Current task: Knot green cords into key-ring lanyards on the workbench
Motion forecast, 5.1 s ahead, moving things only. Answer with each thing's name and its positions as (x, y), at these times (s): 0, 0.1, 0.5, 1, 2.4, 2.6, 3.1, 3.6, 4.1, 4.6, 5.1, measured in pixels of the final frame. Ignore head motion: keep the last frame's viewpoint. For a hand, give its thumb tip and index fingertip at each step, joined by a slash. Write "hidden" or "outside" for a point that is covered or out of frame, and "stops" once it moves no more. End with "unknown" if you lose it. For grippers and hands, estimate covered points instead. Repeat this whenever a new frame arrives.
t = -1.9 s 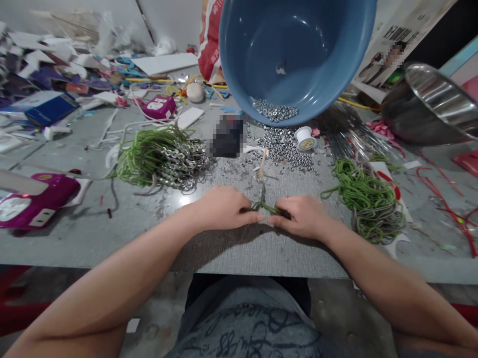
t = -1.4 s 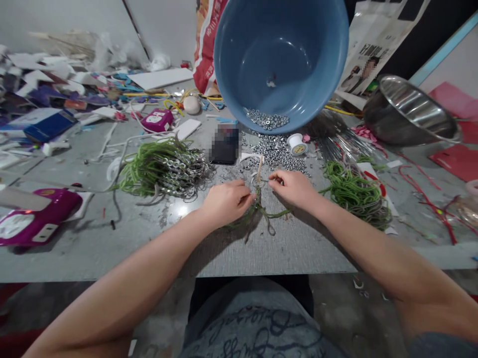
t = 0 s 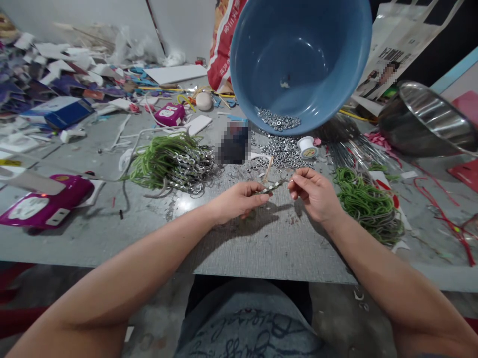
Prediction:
green and grey cord lanyard: (265, 190) (266, 189) (255, 186) (200, 171) hidden hidden hidden hidden hidden hidden hidden
thin metal needle: (284, 181) (284, 181) (282, 181) (275, 184) (319, 161) (314, 164) (300, 173) (283, 183) (281, 180) stops
left hand: (269, 198)/(269, 202) (267, 194)/(265, 204) (261, 180)/(251, 194) (197, 131)/(201, 144) (245, 175)/(251, 168) (246, 177)/(253, 172) (248, 180)/(256, 175) (273, 192)/(283, 181) (286, 202)/(294, 200) (265, 161)/(269, 171) (193, 113)/(210, 129)
right hand: (292, 176)/(296, 179) (296, 175)/(299, 178) (292, 178)/(295, 180) (282, 187)/(284, 184) (325, 167)/(324, 165) (330, 181)/(341, 186) (319, 170)/(315, 174) (286, 188)/(284, 191) (276, 198)/(274, 203) (283, 187)/(278, 172) (287, 185)/(284, 189)

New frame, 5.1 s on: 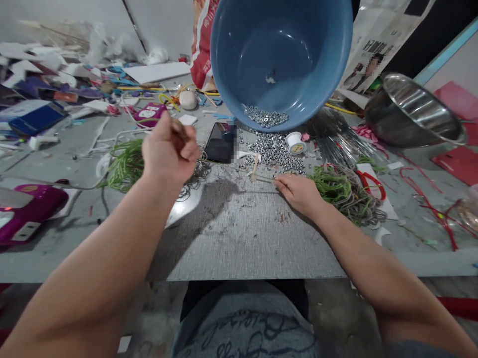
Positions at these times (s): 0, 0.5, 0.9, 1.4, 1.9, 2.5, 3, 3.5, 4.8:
green cord: hidden hidden (229, 157) (225, 184) (212, 167) (258, 188) (241, 182) (239, 179) (219, 173)
left hand: (170, 113)/(189, 129) (261, 176)/(247, 189) (178, 108)/(184, 138) (266, 194)/(254, 207) (187, 125)/(179, 138) (258, 180)/(251, 196) (238, 168)/(227, 179) (229, 170)/(224, 179) (261, 194)/(256, 198)
right hand: (276, 183)/(274, 187) (268, 190)/(268, 193) (276, 184)/(276, 189) (267, 194)/(270, 199) (280, 178)/(281, 183) (268, 191)/(271, 194) (274, 184)/(276, 188) (275, 184)/(276, 194) (263, 190)/(261, 198)

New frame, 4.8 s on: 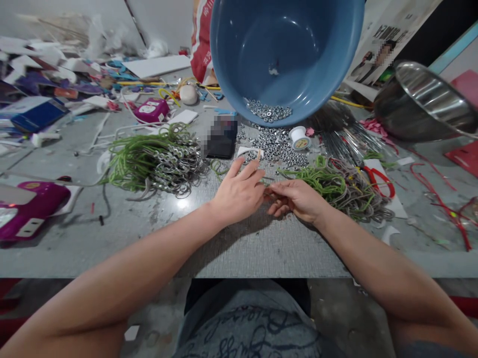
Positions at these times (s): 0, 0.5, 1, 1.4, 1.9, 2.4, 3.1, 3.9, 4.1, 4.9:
green cord: (220, 169) (218, 169) (274, 170) (264, 163) (251, 179) (251, 177) (243, 181) stops
grey cord: hidden hidden hidden hidden hidden hidden hidden (259, 175) (249, 153) (198, 138)
left hand: (264, 191)/(258, 194) (262, 193)/(264, 188) (262, 177)/(254, 189) (232, 171)/(225, 182) (231, 178)/(218, 187) (236, 169)/(235, 173) (267, 195)/(277, 176) (254, 157)/(260, 171) (201, 120)/(221, 133) (162, 107)/(190, 106)
right hand: (266, 187)/(263, 195) (266, 189)/(273, 203) (314, 148)/(311, 164) (320, 150)/(311, 161) (312, 152)/(307, 159) (339, 174)/(344, 173) (277, 189)/(271, 192) (274, 185)/(269, 179) (299, 161)/(295, 165) (325, 148)/(320, 144)

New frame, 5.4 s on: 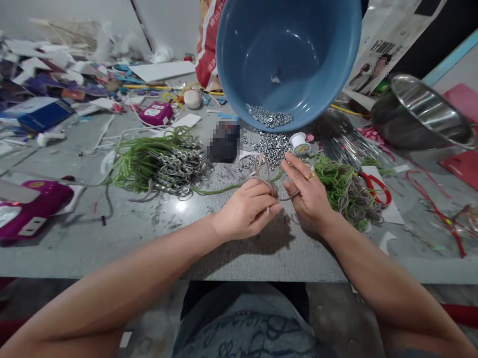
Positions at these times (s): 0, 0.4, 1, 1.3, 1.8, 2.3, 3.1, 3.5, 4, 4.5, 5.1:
grey cord: (270, 187) (276, 206) (283, 223) (280, 219) (278, 219) (269, 213) (270, 207) (271, 198) (272, 197) (273, 192) (288, 172)
left hand: (280, 208)/(278, 211) (259, 198)/(259, 211) (260, 170)/(264, 191) (265, 174)/(258, 201) (256, 164)/(251, 191) (263, 185)/(263, 164) (271, 207)/(281, 189) (263, 196)/(272, 200) (265, 194)/(263, 202) (268, 191)/(263, 200) (262, 176)/(254, 191)
right hand: (285, 184)/(275, 162) (287, 199)/(266, 205) (290, 185)/(266, 198) (289, 180)/(266, 176) (274, 188)/(270, 205) (272, 195)/(275, 203) (272, 198)/(277, 213) (275, 192)/(269, 210) (278, 182)/(275, 203) (278, 184)/(284, 196) (344, 142)/(337, 163)

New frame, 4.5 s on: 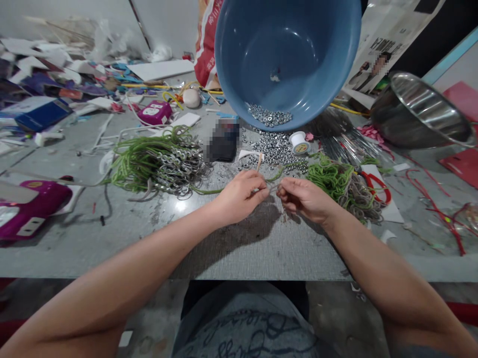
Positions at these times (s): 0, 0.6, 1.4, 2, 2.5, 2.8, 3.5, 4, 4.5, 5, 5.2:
grey cord: (273, 191) (288, 171) (276, 209) (274, 209) (273, 209) (274, 208) (271, 211) (271, 210) (271, 210) (269, 212) (267, 212)
bundle of green and grey cords: (344, 189) (344, 189) (344, 189) (365, 187) (363, 181) (366, 179) (368, 183) (365, 173) (371, 167) (355, 139) (355, 139)
left hand: (267, 191)/(262, 200) (261, 176)/(254, 190) (265, 220)/(242, 228) (264, 204)/(253, 209) (265, 210)/(254, 215) (266, 212)/(255, 215) (265, 214)/(254, 217) (265, 211)/(256, 214) (263, 211)/(256, 214) (263, 210)/(256, 214) (261, 202)/(256, 207)
right hand: (277, 184)/(283, 196) (343, 141)/(337, 162) (287, 179)/(294, 190) (327, 164)/(326, 165) (326, 164)/(326, 161) (325, 167)/(328, 162) (328, 168)/(327, 170) (334, 158)/(326, 159) (333, 164)/(341, 163) (336, 168)/(335, 172) (334, 161)/(336, 166)

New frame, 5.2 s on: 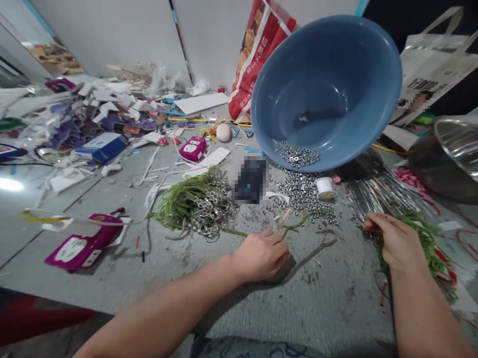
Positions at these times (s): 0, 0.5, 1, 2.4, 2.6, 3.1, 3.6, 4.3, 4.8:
grey cord: (294, 268) (294, 268) (294, 268) hidden hidden (313, 257) (311, 250) stops
thin metal needle: (366, 216) (337, 230) hidden hidden (339, 239) (330, 243) (350, 241) (348, 238) (335, 253)
left hand: (287, 254)/(281, 256) (248, 202)/(253, 171) (251, 202)/(252, 173) (283, 220)/(285, 208) (314, 265)/(315, 249) (306, 263)/(307, 270) (302, 275)/(302, 286) (308, 291)/(306, 301) (309, 305)/(316, 315)
right hand: (369, 214)/(370, 218) (369, 216)/(365, 232) (338, 245)/(336, 251) (310, 252)/(309, 259) (305, 262)/(304, 272) (316, 263)/(308, 246) (340, 248)/(333, 247) (325, 257)/(318, 262) (340, 252)/(334, 254)

